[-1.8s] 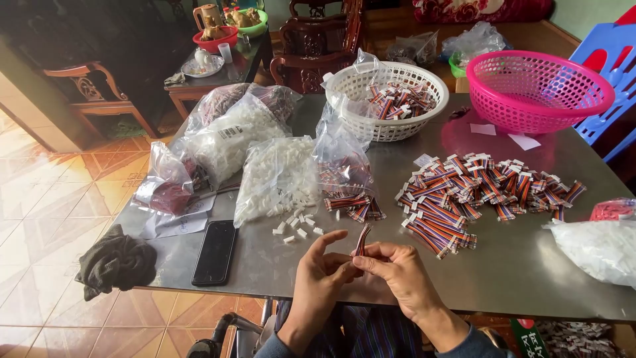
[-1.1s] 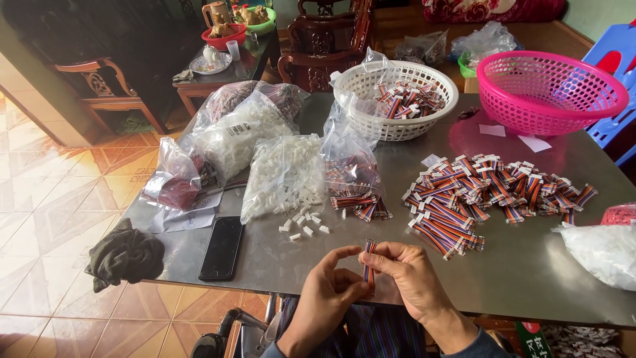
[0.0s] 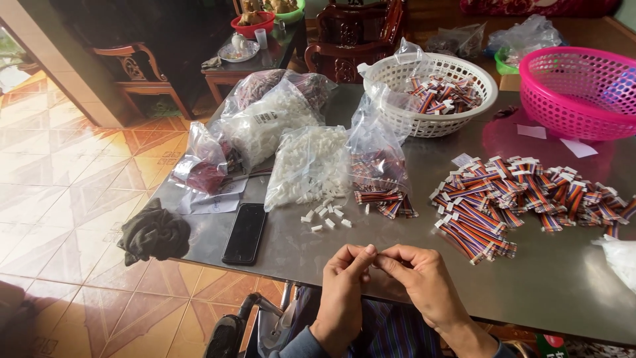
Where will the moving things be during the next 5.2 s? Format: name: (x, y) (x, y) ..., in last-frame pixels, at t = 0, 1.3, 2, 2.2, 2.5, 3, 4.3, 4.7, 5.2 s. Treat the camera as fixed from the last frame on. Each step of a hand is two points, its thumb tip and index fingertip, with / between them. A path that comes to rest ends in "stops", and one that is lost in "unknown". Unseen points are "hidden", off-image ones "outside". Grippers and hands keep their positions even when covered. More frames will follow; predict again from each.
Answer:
multicolored ribbon cable: (376, 261) (390, 254) stops
left hand: (374, 248)/(368, 264) (378, 245)/(382, 240) (380, 249)/(385, 244) (379, 248)/(384, 244) (377, 248)/(383, 244) (377, 251)/(383, 247) stops
right hand: (376, 259)/(370, 266) (392, 256)/(389, 263) (392, 258)/(393, 268) (391, 257)/(390, 269) (389, 256)/(392, 267) (389, 260)/(392, 272) (391, 259)/(385, 261) (387, 258)/(389, 270) (385, 263)/(387, 274)

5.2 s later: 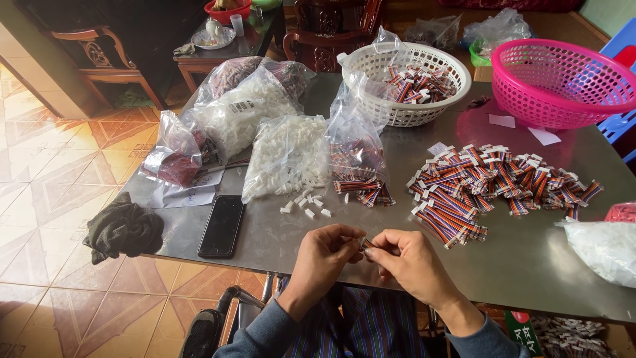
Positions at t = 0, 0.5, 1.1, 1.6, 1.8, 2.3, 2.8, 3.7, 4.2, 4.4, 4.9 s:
multicolored ribbon cable: (370, 246) (368, 245) (363, 244) (361, 243) (363, 246) (364, 244) (437, 215) hidden hidden hidden hidden
white plastic connector: (362, 244) (360, 243) (358, 243) (357, 244) (357, 245) (357, 249) (421, 207) hidden hidden hidden hidden
multicolored ribbon cable: hidden hidden hidden hidden hidden hidden hidden (380, 235) (372, 231) (372, 241) (374, 260)
left hand: (362, 241)/(366, 237) (356, 243)/(365, 238) (357, 235)/(359, 243) (353, 230)/(354, 244) (354, 232)/(350, 248) (358, 234)/(354, 247) (333, 185)/(336, 192) (372, 255)/(367, 241) (367, 246)/(367, 255) (369, 254)/(368, 262) (365, 248)/(361, 246)
right hand: (366, 251)/(368, 261) (365, 249)/(361, 254) (361, 246)/(358, 257) (357, 243)/(354, 249) (361, 243)/(355, 251) (360, 246)/(362, 262) (424, 213)/(430, 212) (376, 229)/(381, 244) (362, 246)/(361, 243) (365, 241)/(365, 242) (364, 245)/(367, 253)

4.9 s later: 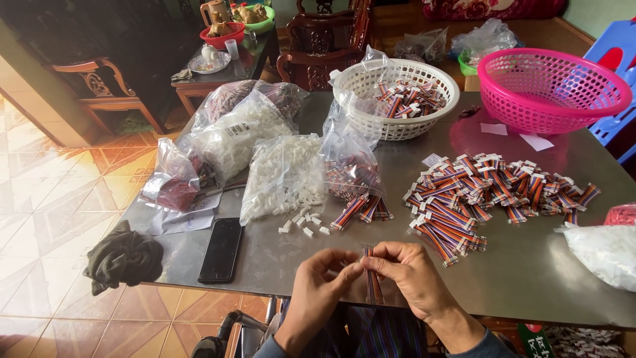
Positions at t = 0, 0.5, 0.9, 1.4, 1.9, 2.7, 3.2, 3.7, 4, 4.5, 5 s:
multicolored ribbon cable: (373, 276) (378, 298) (359, 266) (373, 250) (375, 250) (369, 258) (369, 259) (370, 262) (368, 261) stops
white plastic connector: hidden hidden hidden hidden (326, 232) (359, 253) stops
left hand: (363, 265)/(359, 263) (373, 272)/(364, 277) (353, 251)/(349, 265) (325, 241)/(328, 228) (327, 245)/(326, 242) (357, 251)/(361, 246) (357, 253)/(362, 249) (358, 261)/(362, 255) (357, 257)/(363, 252) stops
right hand: (362, 262)/(366, 269) (360, 277)/(366, 285) (356, 266)/(350, 267) (374, 254)/(373, 263) (374, 252)/(379, 266) (369, 260)/(368, 268) (368, 261)/(371, 271) (370, 264)/(372, 276) (368, 261)/(378, 276) (366, 264)/(365, 274) (368, 263)/(370, 266)

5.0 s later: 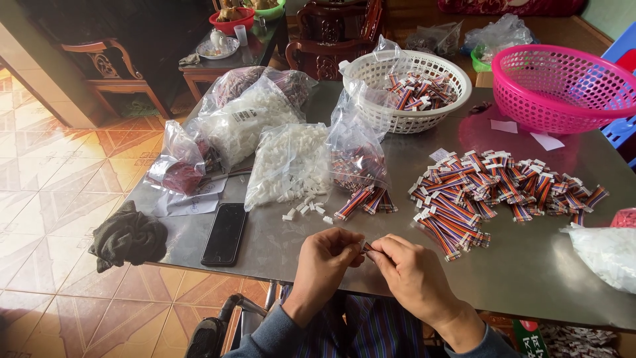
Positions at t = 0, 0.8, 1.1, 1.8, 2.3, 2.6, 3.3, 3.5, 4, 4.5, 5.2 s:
multicolored ribbon cable: (369, 249) (362, 250) (363, 249) (426, 231) (435, 232) (430, 240) stops
white plastic connector: (363, 248) (354, 254) (374, 242) (414, 219) stops
multicolored ribbon cable: (352, 204) (352, 204) (352, 204) (359, 201) (356, 216) (376, 227) (374, 246) (375, 259) (373, 286) (367, 258) (369, 253)
left hand: (359, 244)/(364, 242) (354, 236)/(352, 252) (359, 238)/(357, 253) (347, 219)/(342, 217) (346, 218)/(347, 209) (365, 237)/(355, 230) (372, 264)/(358, 237) (373, 277)/(360, 250) (371, 258)/(364, 259) (360, 245)/(358, 250) (366, 248)/(361, 252)
right hand: (371, 253)/(373, 257) (358, 255)/(358, 266) (360, 253)/(365, 268) (408, 229)/(414, 223) (402, 232)/(406, 229) (368, 236)/(363, 247) (364, 250)/(361, 254) (370, 245)/(369, 247) (359, 263)/(363, 273) (359, 256)/(356, 262) (362, 255)/(364, 265)

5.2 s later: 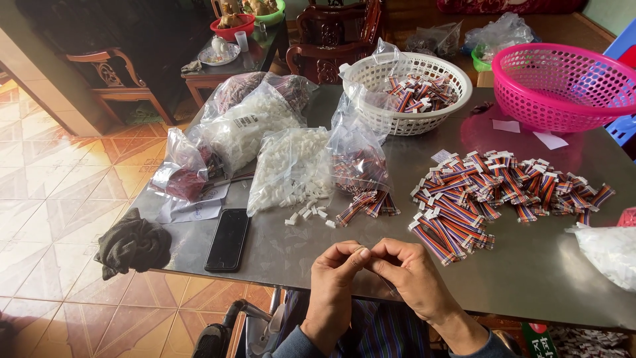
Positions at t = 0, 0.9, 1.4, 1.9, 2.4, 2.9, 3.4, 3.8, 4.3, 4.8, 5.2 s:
multicolored ribbon cable: (370, 257) (384, 243) (377, 247) (373, 250) (374, 252) (376, 255) (387, 272) (379, 262) (376, 256) stops
white plastic connector: hidden hidden (354, 248) (363, 245) (365, 248) (368, 252) stops
left hand: (367, 252)/(362, 256) (331, 225)/(333, 228) (359, 254)/(359, 243) (360, 243)/(366, 239) (363, 244)/(368, 242) (364, 247)/(372, 244) (364, 257)/(372, 249) (370, 258)/(373, 251) (363, 255)/(369, 249) stops
right hand: (363, 258)/(365, 269) (383, 247)/(384, 256) (379, 251)/(380, 263) (375, 255)/(372, 263) (376, 257)/(374, 266) (375, 258)/(380, 275) (375, 263)/(377, 274) (372, 263)/(378, 271) (374, 259)/(372, 266) (371, 258)/(373, 268) (371, 262)/(372, 272)

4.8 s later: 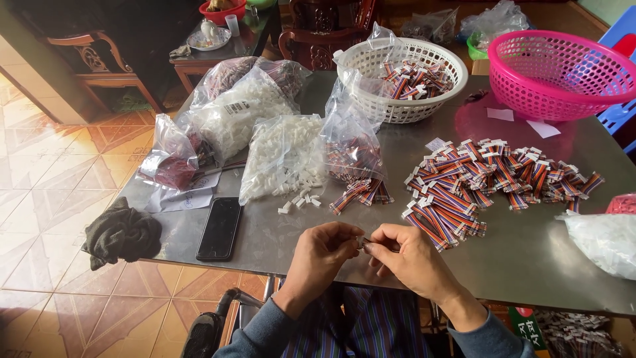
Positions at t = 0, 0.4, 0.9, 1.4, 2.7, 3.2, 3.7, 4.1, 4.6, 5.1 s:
multicolored ribbon cable: (370, 244) (369, 245) (368, 247) (364, 242) (362, 245) (423, 218) hidden hidden hidden hidden
white plastic connector: (360, 242) (360, 243) (360, 245) (355, 239) hidden (408, 207) hidden hidden hidden hidden
multicolored ribbon cable: hidden hidden (346, 197) (346, 197) (346, 197) (353, 191) (355, 197) (377, 227) (376, 245) (369, 271)
left hand: (358, 242)/(365, 236) (357, 243)/(363, 238) (358, 244)/(363, 239) (350, 240)/(359, 234) (359, 238)/(353, 251) (336, 202)/(340, 205) (353, 214)/(354, 218) (371, 243)/(372, 250) (374, 260)/(371, 267) (365, 239)/(365, 246)
right hand: (364, 246)/(366, 257) (365, 251)/(365, 261) (365, 247)/(366, 257) (361, 249)/(360, 249) (361, 248)/(360, 259) (406, 216)/(412, 210) (387, 222)/(386, 226) (366, 239)/(364, 241) (371, 235)/(369, 235) (357, 249)/(353, 254)

